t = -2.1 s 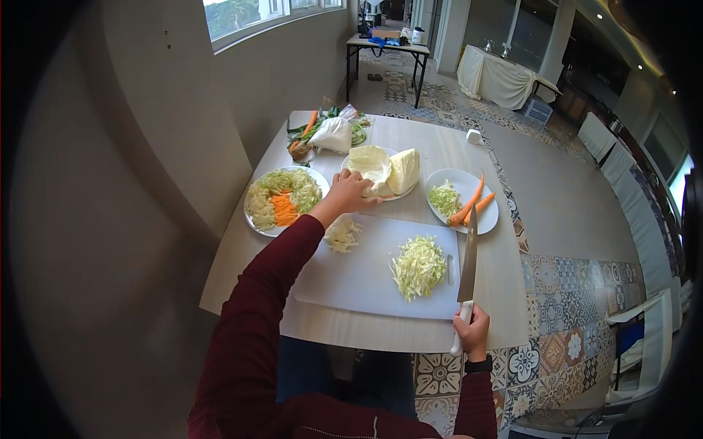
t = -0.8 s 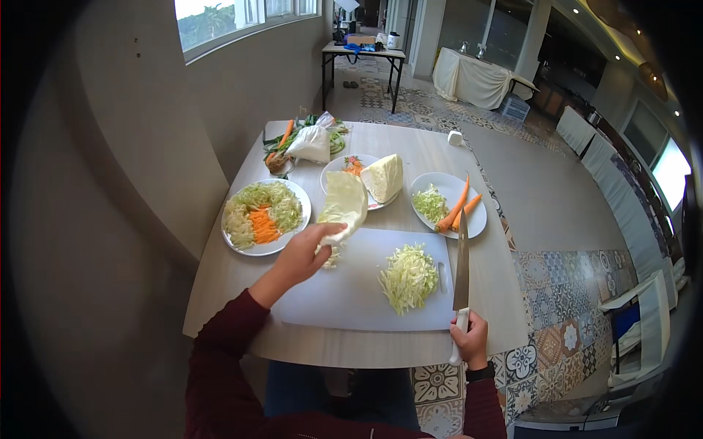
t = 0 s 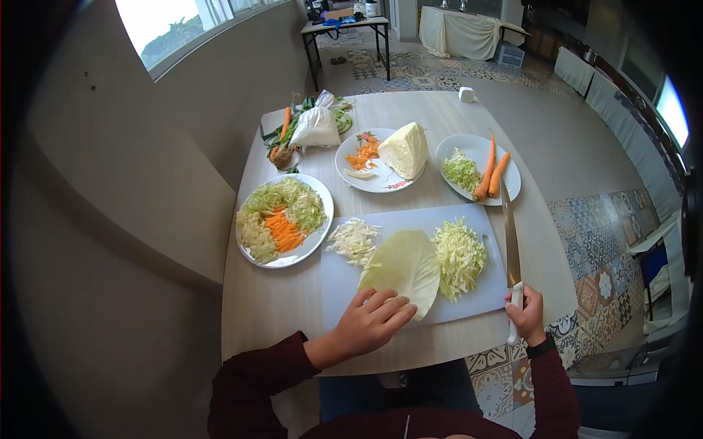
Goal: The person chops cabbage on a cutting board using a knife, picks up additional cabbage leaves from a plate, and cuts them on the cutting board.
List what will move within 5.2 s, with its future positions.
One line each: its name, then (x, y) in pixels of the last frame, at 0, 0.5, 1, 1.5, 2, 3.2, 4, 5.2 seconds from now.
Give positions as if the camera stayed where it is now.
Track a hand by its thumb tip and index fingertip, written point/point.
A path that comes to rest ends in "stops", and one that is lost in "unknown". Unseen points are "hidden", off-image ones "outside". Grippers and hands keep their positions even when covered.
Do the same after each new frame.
kitchen knife with white handle: (513, 263) (512, 265) (513, 264) (520, 261) (472, 322) (450, 359) (455, 351) (424, 351)
large cabbage leaf: (402, 271) (396, 288) (396, 288) (398, 284) (402, 288) (396, 303) (404, 300) (428, 320)
left hand: (398, 319)/(412, 309) (368, 285)/(366, 271) (373, 279)/(376, 254) (391, 304)/(382, 246) (390, 308)/(391, 254) (391, 339)/(389, 332) (377, 321)/(364, 317) (377, 320)/(373, 319)
right hand: (507, 306)/(509, 301) (508, 306)/(510, 301) (509, 305)/(511, 300) (510, 303)/(513, 297) (475, 365)/(477, 361) (460, 397)/(463, 391) (489, 379)/(500, 370) (451, 379)/(467, 372)

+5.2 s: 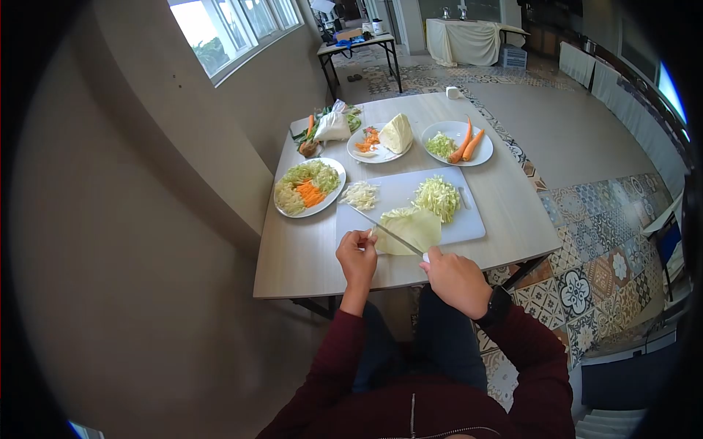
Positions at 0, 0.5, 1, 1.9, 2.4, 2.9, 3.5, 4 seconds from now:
kitchen knife with white handle: (400, 240) (404, 251) (401, 256) (399, 279) (426, 250) (492, 227) stops
large cabbage leaf: (408, 230) (400, 228) (398, 227) (392, 218) stops
small white cabbage stem piece: hidden hidden hidden (361, 239) (332, 217) (354, 150) (365, 152) (365, 152)
left hand: (373, 237)/(369, 235) (368, 237)/(365, 238) (367, 238)/(364, 240) (359, 241)/(356, 241) (329, 215)/(325, 216) (358, 150)/(346, 154) (340, 204)/(339, 201) (365, 228)/(361, 234)
right hand: (425, 266)/(439, 265) (424, 272)/(437, 273) (420, 280)/(432, 282) (405, 292)/(417, 304) (440, 276)/(445, 286) (496, 246)/(492, 254) stops

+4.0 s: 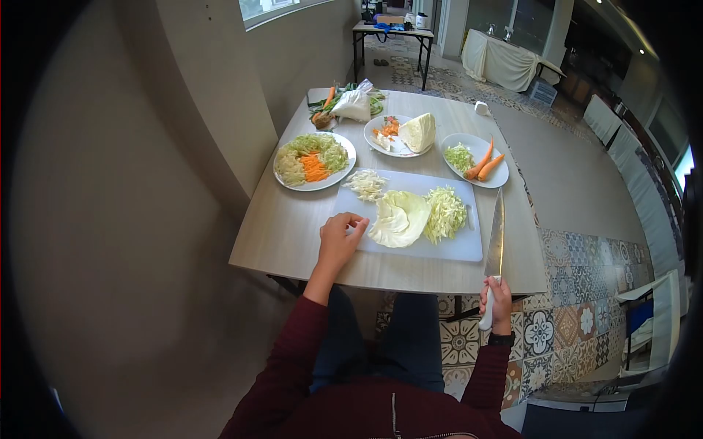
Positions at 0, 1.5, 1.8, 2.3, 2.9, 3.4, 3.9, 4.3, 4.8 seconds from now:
kitchen knife with white handle: (494, 259) (495, 260) (495, 259) (486, 248) (472, 231) (427, 197) (411, 186) (406, 181) (414, 180)
large cabbage leaf: (399, 218) (382, 224) (378, 232) (377, 228) (323, 204) (308, 204) stops
left hand: (367, 221)/(359, 226) (374, 244)/(359, 242) (358, 254)/(341, 254) (367, 265)/(366, 241) (321, 233)/(319, 226) (313, 231)/(310, 224) stops

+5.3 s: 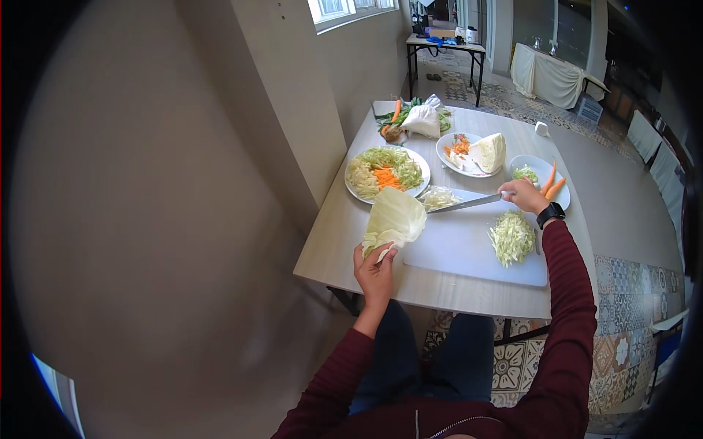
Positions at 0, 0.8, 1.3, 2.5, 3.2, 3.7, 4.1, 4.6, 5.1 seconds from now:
kitchen knife with white handle: (482, 201) (518, 191) (522, 285) (493, 291) (483, 279) (485, 284) (475, 264) (478, 271) (478, 271)
large cabbage leaf: (395, 219) (403, 223) (448, 246) stops
left hand: (393, 249)/(390, 243) (400, 252)/(396, 245) (451, 275)/(453, 265) (463, 274)/(459, 267) (460, 274)/(459, 268) (458, 270)/(452, 264) stops
right hand: (503, 199)/(500, 195) (540, 200)/(542, 200) (528, 316)/(524, 307) (506, 323)/(511, 318) (494, 312)/(504, 312) (495, 318)/(505, 318) (486, 296)/(496, 297) (490, 304)/(501, 306) (494, 303)/(502, 304)

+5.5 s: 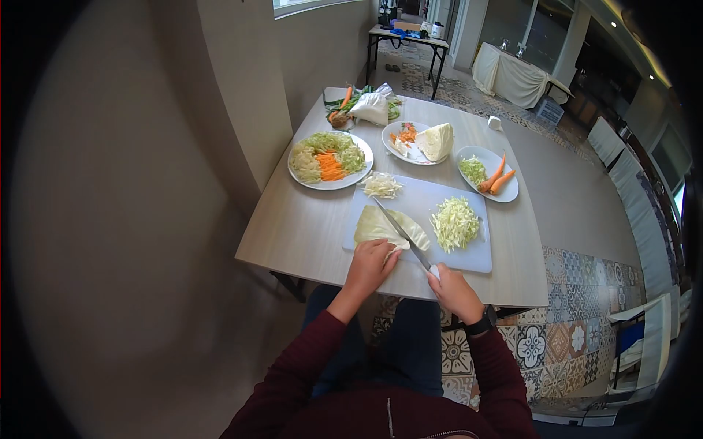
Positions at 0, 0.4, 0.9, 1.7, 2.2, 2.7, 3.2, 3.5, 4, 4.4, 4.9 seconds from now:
kitchen knife with white handle: (413, 246) (421, 254) (407, 239) (424, 257) (415, 236) (437, 232) (443, 252) (425, 260) (418, 266) (412, 268) (409, 263)
large cabbage leaf: (380, 227) (380, 228) (379, 230) (376, 230) (376, 230) (357, 224) (378, 226) stops
left hand: (397, 253)/(392, 247) (399, 254)/(393, 247) (400, 255)/(395, 248) (400, 255)/(394, 248) (392, 253)/(385, 248) (375, 247)/(370, 240) (401, 254)/(399, 246) (396, 257)/(392, 247) (388, 265)/(393, 253) stops
right hand: (429, 275)/(437, 276) (439, 278)/(449, 279) (424, 264)/(434, 262) (440, 281)/(450, 279) (428, 253)/(437, 262) (456, 258)/(462, 262) (460, 282)/(468, 285) (445, 292)/(454, 295) (437, 299)/(448, 299) (433, 305)/(443, 302) (427, 298)/(438, 300)

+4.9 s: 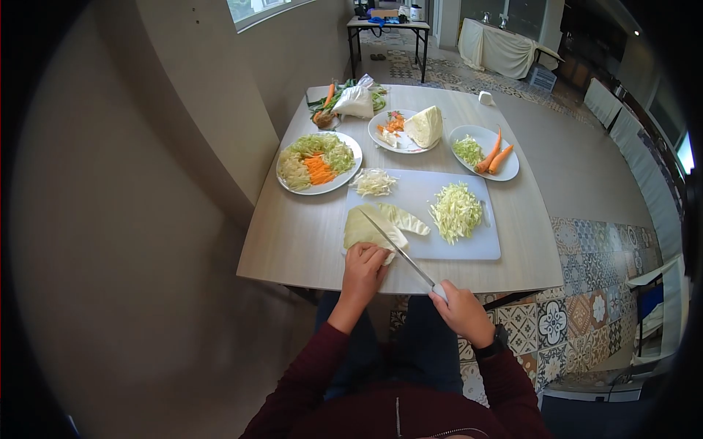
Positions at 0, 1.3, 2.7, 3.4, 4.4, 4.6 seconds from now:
kitchen knife with white handle: (409, 260) (404, 255) (393, 243) (380, 233) (419, 262) (422, 265)
large cabbage leaf: (370, 230) (365, 229) (379, 244) stops
left hand: (386, 264)/(388, 252) (389, 257)/(388, 251) (375, 244)/(352, 221) (375, 244)/(352, 222) (377, 268)/(387, 252) (375, 269)/(388, 253)
right hand: (431, 295)/(444, 296) (429, 282)/(441, 277) (416, 266)/(429, 264) (399, 252)/(413, 250) (441, 288)/(453, 285) (444, 290)/(457, 288)

